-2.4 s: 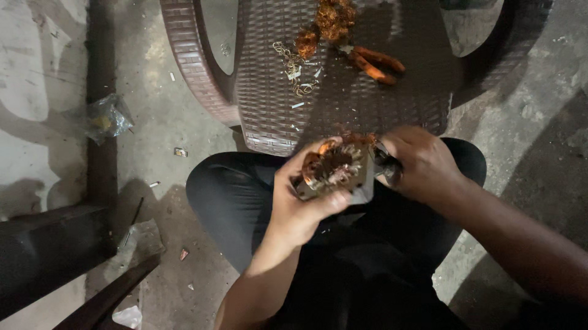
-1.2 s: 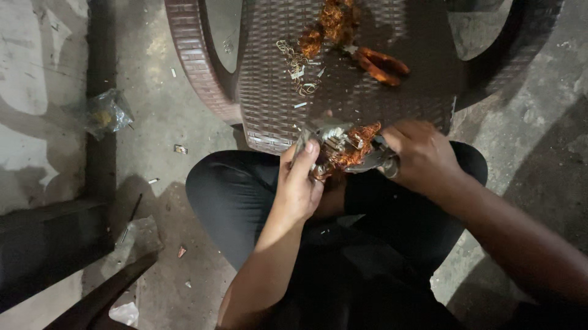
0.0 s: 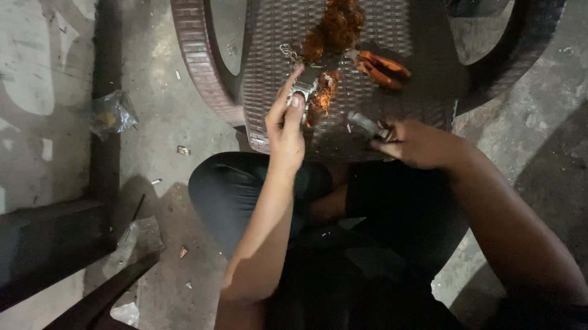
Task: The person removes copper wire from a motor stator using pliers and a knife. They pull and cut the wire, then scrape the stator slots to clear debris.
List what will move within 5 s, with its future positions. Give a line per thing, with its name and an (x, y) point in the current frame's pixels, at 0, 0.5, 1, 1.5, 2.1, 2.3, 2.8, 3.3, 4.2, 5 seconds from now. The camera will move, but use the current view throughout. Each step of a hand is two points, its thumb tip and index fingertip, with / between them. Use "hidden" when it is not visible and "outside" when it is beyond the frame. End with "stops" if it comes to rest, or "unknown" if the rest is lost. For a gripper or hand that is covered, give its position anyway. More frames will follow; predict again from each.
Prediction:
square motor stator with copper windings: (305, 95) (333, 106) (316, 105) (334, 127) (356, 146) (363, 155) (362, 170) (368, 178) (353, 162) (341, 160)
dark-handled steel pliers: (375, 128) (405, 83) (389, 125) (382, 135) (431, 113) (410, 134) (405, 152) (406, 187) (394, 181) (383, 206)
left hand: (300, 98)/(300, 71) (333, 112)/(329, 70) (332, 118)/(303, 76) (354, 157)/(319, 94) (372, 179)/(344, 119) (376, 189)/(350, 125) (373, 200)/(349, 138) (378, 197)/(361, 148) (365, 168)/(344, 146) (368, 203)/(331, 128)
right hand: (376, 146)/(387, 146) (372, 112)/(380, 88) (354, 139)/(369, 115) (364, 149)/(370, 134) (395, 130)/(393, 109) (378, 158)/(380, 146) (369, 169)/(382, 134) (376, 172)/(384, 154) (361, 169)/(370, 154) (386, 233)/(379, 207)

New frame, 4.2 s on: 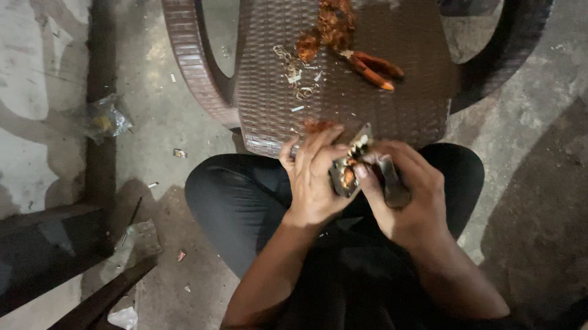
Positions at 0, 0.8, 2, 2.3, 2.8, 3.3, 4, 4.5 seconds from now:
square motor stator with copper windings: (351, 163) (338, 161) (362, 180) (362, 182) (341, 179) (336, 179) (341, 192) (339, 194)
dark-handled steel pliers: (391, 182) (382, 207) (411, 179) (401, 186) (386, 177) (387, 176) (402, 188) (403, 191)
left hand: (363, 169)/(342, 147) (366, 203)/(328, 129) (389, 202)/(332, 137) (387, 219)/(326, 138) (335, 188)/(330, 131) (322, 181)/(325, 132) (304, 176)/(344, 145) (313, 179)/(343, 147)
right hand: (359, 170)/(367, 155) (385, 234)/(378, 207) (422, 209)/(406, 160) (411, 215)/(421, 145) (387, 206)/(404, 150) (381, 206)/(410, 168) (408, 210)/(431, 164) (416, 210)/(430, 166)

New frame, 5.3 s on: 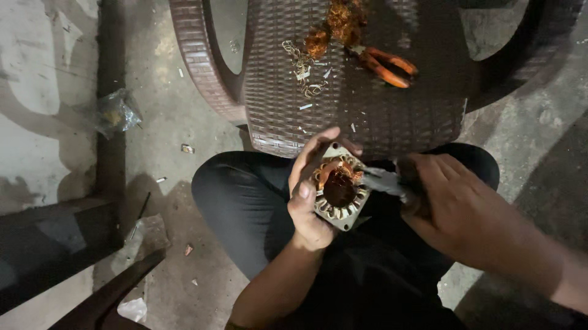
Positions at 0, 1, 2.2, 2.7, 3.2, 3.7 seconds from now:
square motor stator with copper windings: (340, 186) (348, 183) (353, 174) (339, 186) (333, 179) (341, 180)
dark-handled steel pliers: (395, 184) hidden hidden (375, 219) (377, 208) (386, 203)
left hand: (303, 185)/(335, 134) (377, 252)/(310, 157) (379, 237)/(328, 136) (368, 229)/(332, 155) (363, 221)/(322, 150) (369, 225)/(326, 142)
right hand: (406, 215)/(412, 161) (353, 214)/(364, 167) (349, 217)/(342, 198) (352, 229)/(341, 201) (366, 223)/(357, 186) (378, 227)/(373, 175)

